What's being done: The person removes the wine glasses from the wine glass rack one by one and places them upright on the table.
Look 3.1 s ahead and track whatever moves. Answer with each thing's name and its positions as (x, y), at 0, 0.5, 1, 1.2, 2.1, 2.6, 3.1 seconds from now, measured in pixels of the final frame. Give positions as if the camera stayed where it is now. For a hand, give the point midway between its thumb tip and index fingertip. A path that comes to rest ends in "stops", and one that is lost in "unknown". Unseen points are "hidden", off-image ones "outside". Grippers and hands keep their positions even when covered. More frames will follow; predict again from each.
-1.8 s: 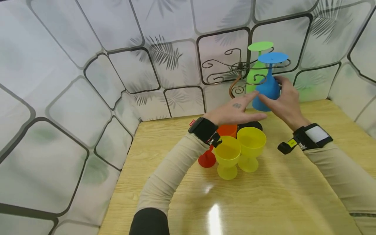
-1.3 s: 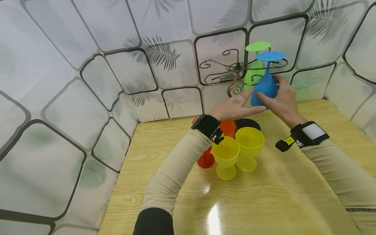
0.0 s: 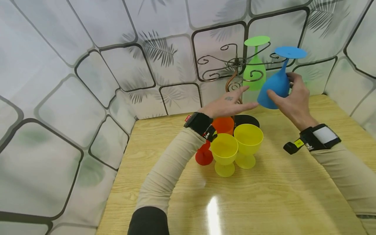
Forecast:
blue plastic wine glass: (278, 82) (279, 87) (278, 90) (277, 91) (278, 100) stops
left hand: (252, 95) (251, 97) (256, 98) (259, 98) (269, 100) (278, 105) (280, 111)
right hand: (279, 81) (278, 87) (277, 90) (278, 92) (277, 98) (277, 99) (279, 103)

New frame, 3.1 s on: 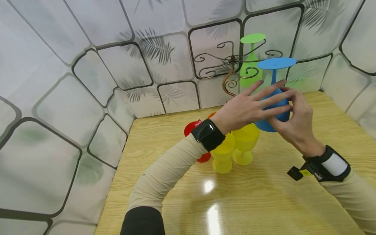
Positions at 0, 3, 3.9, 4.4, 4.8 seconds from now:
blue plastic wine glass: (273, 98) (289, 110) (284, 110) (274, 116) (268, 119)
left hand: (275, 108) (282, 111) (274, 108) (268, 113) (261, 118)

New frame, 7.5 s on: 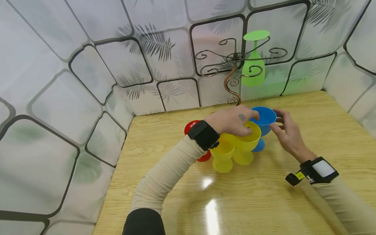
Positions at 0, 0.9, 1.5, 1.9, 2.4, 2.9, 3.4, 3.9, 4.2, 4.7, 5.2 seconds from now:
green plastic wine glass: (254, 62) (254, 62) (254, 62) (254, 62) (256, 61) (256, 63) (249, 65) (250, 62) (253, 61) (262, 62) (269, 65)
left hand: (254, 127) (249, 106) (244, 103) (243, 104) (240, 104) (240, 105) (237, 105) (236, 106) (236, 106) stops
right hand: (271, 116) (267, 81) (261, 69) (253, 68) (253, 69) (256, 68) (247, 69) (245, 68) (250, 69) (260, 74) (270, 69)

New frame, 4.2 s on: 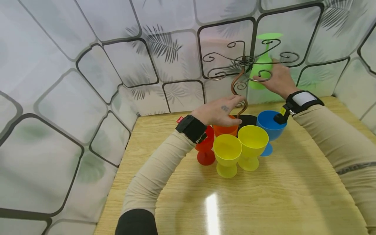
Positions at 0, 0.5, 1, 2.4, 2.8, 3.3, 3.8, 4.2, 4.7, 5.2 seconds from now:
green plastic wine glass: (263, 64) (273, 65) (280, 69) (293, 85) (291, 90) (290, 95) (288, 103) (287, 107) (289, 106) (295, 107)
left hand: (243, 110) (241, 111) (240, 111) (259, 106) (264, 106) (273, 104) (284, 115) (289, 120) (287, 118) (293, 113)
right hand: (258, 72) (269, 78) (280, 73) (292, 88) (289, 95) (286, 100) (283, 110) (286, 113) (287, 114) (316, 103)

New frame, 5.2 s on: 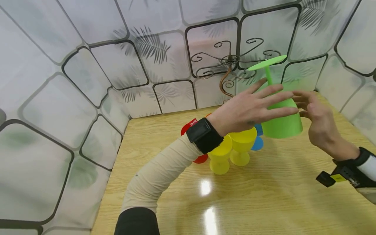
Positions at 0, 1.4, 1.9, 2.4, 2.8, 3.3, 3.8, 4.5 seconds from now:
green plastic wine glass: (277, 103) (304, 107) (304, 109) (300, 115) (291, 123) (284, 129) (277, 134) (272, 138)
left hand: (276, 109) (303, 110) (297, 108) (290, 115) (283, 114) (277, 119) (271, 125) (267, 131)

